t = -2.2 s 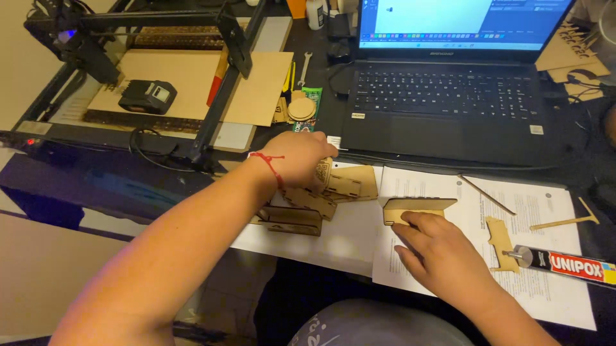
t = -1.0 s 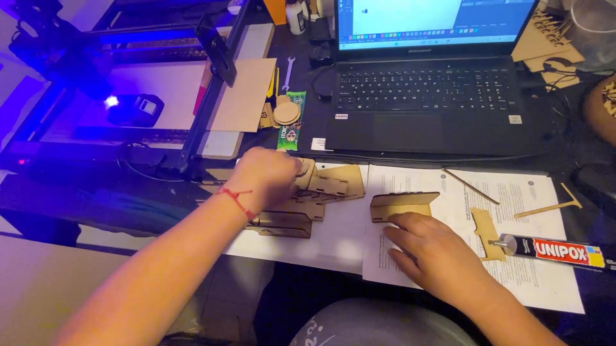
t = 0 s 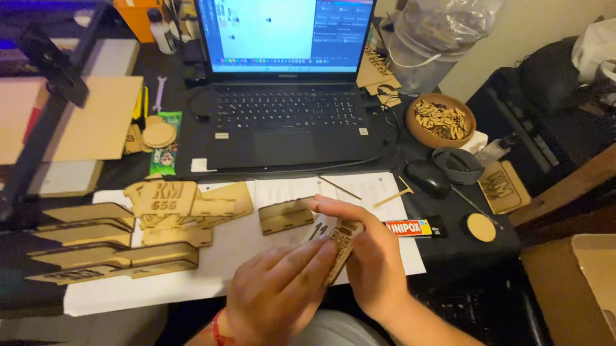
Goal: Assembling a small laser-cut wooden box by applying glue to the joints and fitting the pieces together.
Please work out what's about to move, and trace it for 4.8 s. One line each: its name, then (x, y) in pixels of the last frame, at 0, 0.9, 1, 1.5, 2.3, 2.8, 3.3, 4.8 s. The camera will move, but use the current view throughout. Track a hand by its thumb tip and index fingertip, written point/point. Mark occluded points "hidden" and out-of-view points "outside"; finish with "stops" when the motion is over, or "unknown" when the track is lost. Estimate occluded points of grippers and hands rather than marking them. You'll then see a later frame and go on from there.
wooden plaque engraved with 11 and a QR code: (332, 246) (362, 244) (365, 245) (372, 253) (372, 257) (371, 255) (367, 254) (368, 251)
left hand: (325, 264)/(333, 246) (337, 287)/(322, 215) (338, 289)/(324, 215) (347, 302)/(327, 221) (345, 303)/(328, 224) (344, 300)/(329, 225) (341, 298)/(327, 224) (335, 291)/(315, 276)
right hand: (359, 229)/(320, 209) (392, 244)/(359, 226) (411, 234)/(373, 223) (446, 229)/(370, 232) (445, 236)/(374, 233) (441, 233)/(373, 234) (438, 233)/(373, 232) (433, 228)/(371, 233)

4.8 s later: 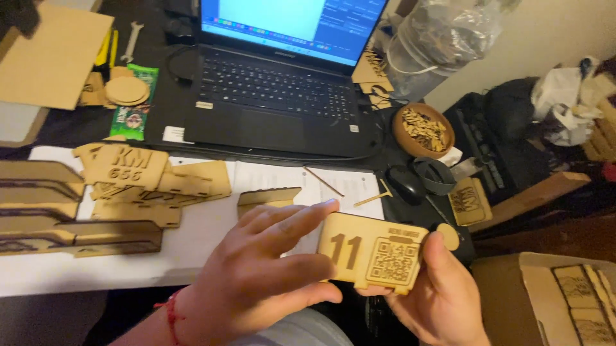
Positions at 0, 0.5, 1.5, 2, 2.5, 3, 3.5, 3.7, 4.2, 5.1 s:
wooden plaque engraved with 11 and a QR code: (371, 253) (367, 254) (314, 258) (305, 257) (293, 239) (291, 244) (294, 237) stops
L-shaped slotted wooden assembly: (268, 200) (268, 200) (268, 200) (268, 200) (268, 200) (268, 200) (268, 200) (268, 200) (277, 187) (275, 192)
left hand: (339, 294)/(318, 276) (339, 287)/(319, 272) (262, 231)/(267, 220) (309, 293)/(307, 258) (278, 251)/(278, 215) (276, 264)/(269, 251) (296, 267)/(300, 222) (298, 267)/(299, 228) (297, 276)/(300, 228) (296, 273)/(299, 230)
right hand: (434, 236)/(367, 234) (433, 241)/(376, 227) (334, 276)/(324, 258) (317, 304)/(313, 250) (301, 277)/(297, 262) (337, 254)/(326, 240) (373, 243)/(366, 223) (380, 247)/(366, 228) (380, 246)/(366, 228) (327, 184)/(328, 188)

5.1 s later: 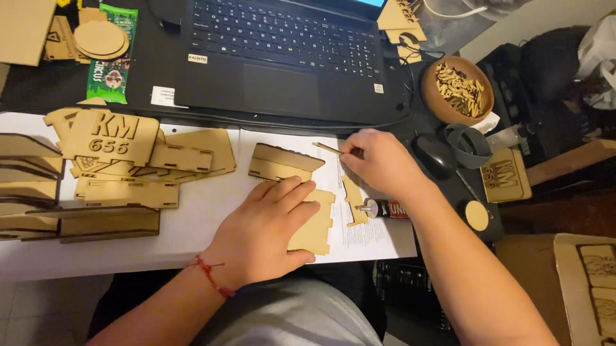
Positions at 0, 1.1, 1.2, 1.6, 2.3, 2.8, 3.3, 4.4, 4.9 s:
wooden plaque engraved with 11 and a QR code: (307, 220) (313, 221) (313, 222) (311, 222) (310, 222) (310, 225) (311, 234) (347, 284) (354, 287)
thin straight wooden stick: (339, 152) (445, 210) (435, 197) (410, 179) (362, 181) (387, 180) (420, 215) (447, 260) (446, 266)
left hand: (310, 258)/(314, 211) (313, 260)/(319, 210) (313, 261)/(319, 211) (312, 260)/(318, 212) (311, 262)/(317, 212) (309, 264)/(315, 216) (306, 276)/(316, 221) (332, 339)/(356, 272) (338, 336)/(360, 276)
right hand: (345, 156)/(346, 161) (456, 218)/(449, 211) (456, 185)/(443, 183) (420, 172)/(403, 174) (359, 171)/(369, 194) (389, 168)/(383, 184) (434, 210)/(420, 210) (452, 266)/(451, 255) (450, 273)/(451, 263)

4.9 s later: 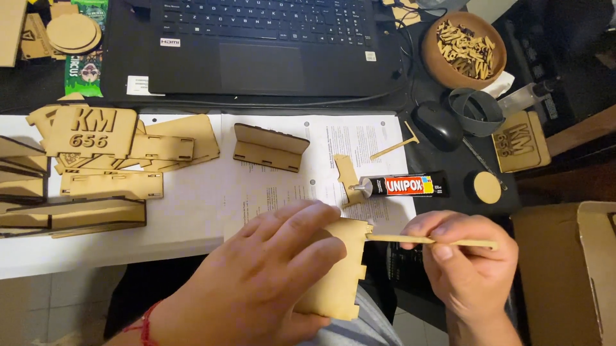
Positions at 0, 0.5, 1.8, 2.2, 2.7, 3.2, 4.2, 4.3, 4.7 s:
wooden plaque engraved with 11 and a QR code: (331, 267) (334, 267) (333, 257) (333, 259) (334, 258) (332, 255) (288, 244) stops
thin straight wooden stick: (432, 241) (430, 237) (423, 260) (426, 266) (424, 255) (419, 263) (355, 160) (357, 158) (375, 149)
left hand: (317, 318)/(333, 255) (322, 313)/(335, 261) (325, 319)/(337, 248) (328, 322)/(336, 249) (327, 321)/(338, 248) (327, 319)/(334, 247) (290, 304)/(287, 232) (291, 302)/(286, 230) (294, 299)/(291, 230)
right hand: (437, 248)/(438, 238) (436, 244)/(433, 234) (429, 266)/(427, 257) (433, 272)/(434, 264) (431, 259)/(432, 252) (425, 267)/(425, 260) (353, 152)/(365, 169) (355, 150)/(359, 168) (377, 131)/(374, 150)

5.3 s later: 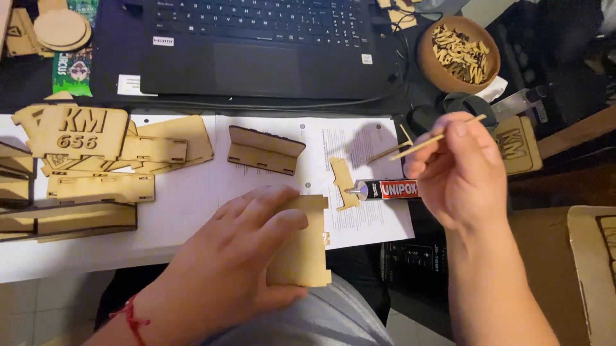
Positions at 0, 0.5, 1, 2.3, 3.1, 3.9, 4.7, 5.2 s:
wooden plaque engraved with 11 and a QR code: (296, 240) (316, 225) (315, 227) (329, 205) (321, 183) (291, 195) (294, 202) (298, 207)
thin straight wooden stick: (438, 137) (502, 157) (483, 166) hidden (440, 194) (382, 190) (396, 180) (411, 172)
left hand: (299, 296)/(302, 225) (319, 285)/(319, 211) (320, 286)/(314, 217) (330, 270)/(324, 191) (320, 240)/(324, 172) (293, 248)/(289, 182) (297, 258)/(293, 190) (301, 261)/(299, 194)
right hand: (451, 125)/(438, 133) (520, 164)/(510, 151) (492, 179)/(498, 164) outside (433, 195)/(432, 191) (380, 194)/(378, 192) (398, 174)/(398, 181) (427, 173)/(425, 172)

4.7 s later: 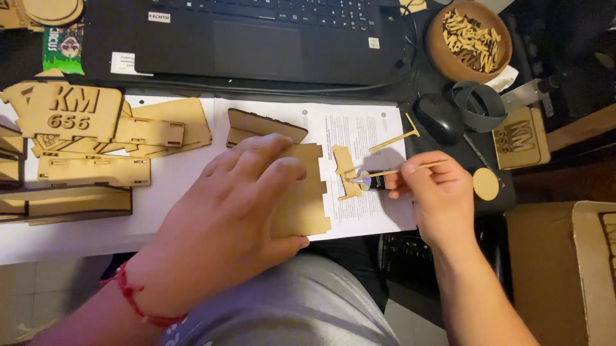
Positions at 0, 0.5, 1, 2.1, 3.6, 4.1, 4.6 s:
wooden plaque engraved with 11 and a QR code: (296, 190) (301, 195) (301, 196) (312, 195) (309, 200) (319, 222) (332, 222)
thin straight wooden stick: (402, 170) (418, 163) (449, 169) (408, 243) (422, 235) (413, 231) (378, 243)
left hand: (298, 248)/(296, 178) (302, 251)/(302, 182) (302, 252)/(304, 184) (312, 256)/(313, 184) (310, 258)/(311, 187) (329, 205)/(349, 202) (275, 200)/(324, 215)
right hand: (405, 164)/(403, 172) (435, 164)/(433, 163) (458, 186)/(463, 176) (408, 247)/(407, 245) (429, 243)/(428, 238) (425, 250)/(426, 237) (389, 262)/(391, 246)

